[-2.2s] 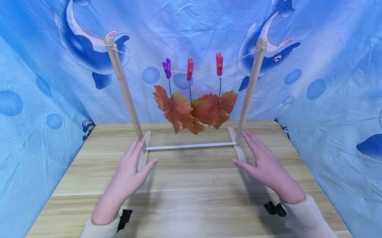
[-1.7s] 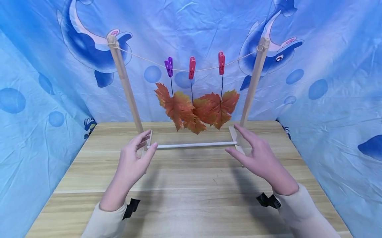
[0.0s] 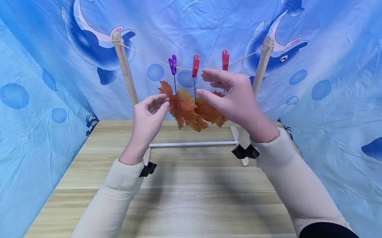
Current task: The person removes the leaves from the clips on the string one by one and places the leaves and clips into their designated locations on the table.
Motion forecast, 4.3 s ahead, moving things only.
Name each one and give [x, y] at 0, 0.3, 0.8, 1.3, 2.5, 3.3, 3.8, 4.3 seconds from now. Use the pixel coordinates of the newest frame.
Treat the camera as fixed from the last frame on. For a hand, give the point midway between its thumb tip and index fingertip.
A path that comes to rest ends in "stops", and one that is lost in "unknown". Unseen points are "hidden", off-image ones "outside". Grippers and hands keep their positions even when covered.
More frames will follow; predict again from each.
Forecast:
orange maple leaf: [179, 106] [179, 106] [179, 106] [179, 106] [181, 108] [179, 113] [175, 118] [170, 128]
purple clothespin: [173, 65] [173, 65] [173, 65] [173, 65] [175, 68] [175, 55] [178, 48] [187, 56]
left hand: [164, 99] [163, 92] [166, 83] [169, 79] [174, 85] [172, 89] [168, 94] [162, 104]
right hand: [196, 82] [189, 68] [180, 52] [170, 49] [165, 63] [166, 44] [170, 36] [180, 43]

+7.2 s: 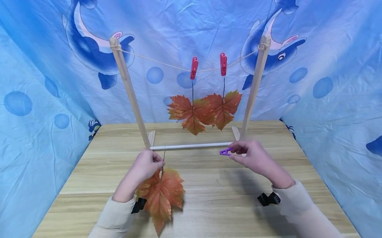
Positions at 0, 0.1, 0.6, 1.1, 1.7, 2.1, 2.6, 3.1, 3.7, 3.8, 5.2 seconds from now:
orange maple leaf: [161, 195] [162, 196] [167, 199] [169, 201] [171, 202] [171, 203] [171, 202] [166, 203] stops
purple clothespin: [226, 152] [227, 153] [227, 159] [228, 162] [228, 165] stops
left hand: [159, 165] [160, 166] [165, 171] [167, 175] [168, 178] [168, 180] [168, 177] [169, 155] [165, 139] [165, 135] [172, 104]
right hand: [225, 154] [226, 155] [228, 161] [227, 165] [227, 168] [227, 169] [227, 166] [227, 155] [223, 142] [223, 137] [208, 85]

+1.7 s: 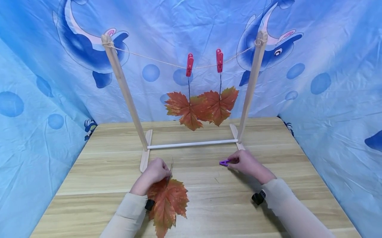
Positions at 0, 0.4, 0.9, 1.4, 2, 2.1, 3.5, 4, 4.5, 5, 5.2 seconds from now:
left hand: [165, 177] [165, 179] [166, 176] [166, 154] [162, 137] [161, 134] [167, 102] [169, 86] [177, 78] [185, 81] [185, 84]
right hand: [225, 166] [225, 167] [225, 164] [224, 153] [220, 139] [220, 135] [203, 81] [198, 54] [187, 43] [181, 57] [181, 59]

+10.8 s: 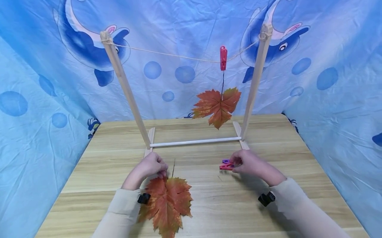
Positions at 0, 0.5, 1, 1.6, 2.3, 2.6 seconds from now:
left hand: [162, 171] [162, 172] [162, 169] [170, 146] [186, 118] [197, 103]
right hand: [229, 169] [232, 172] [232, 171] [230, 153] [235, 104] [236, 73]

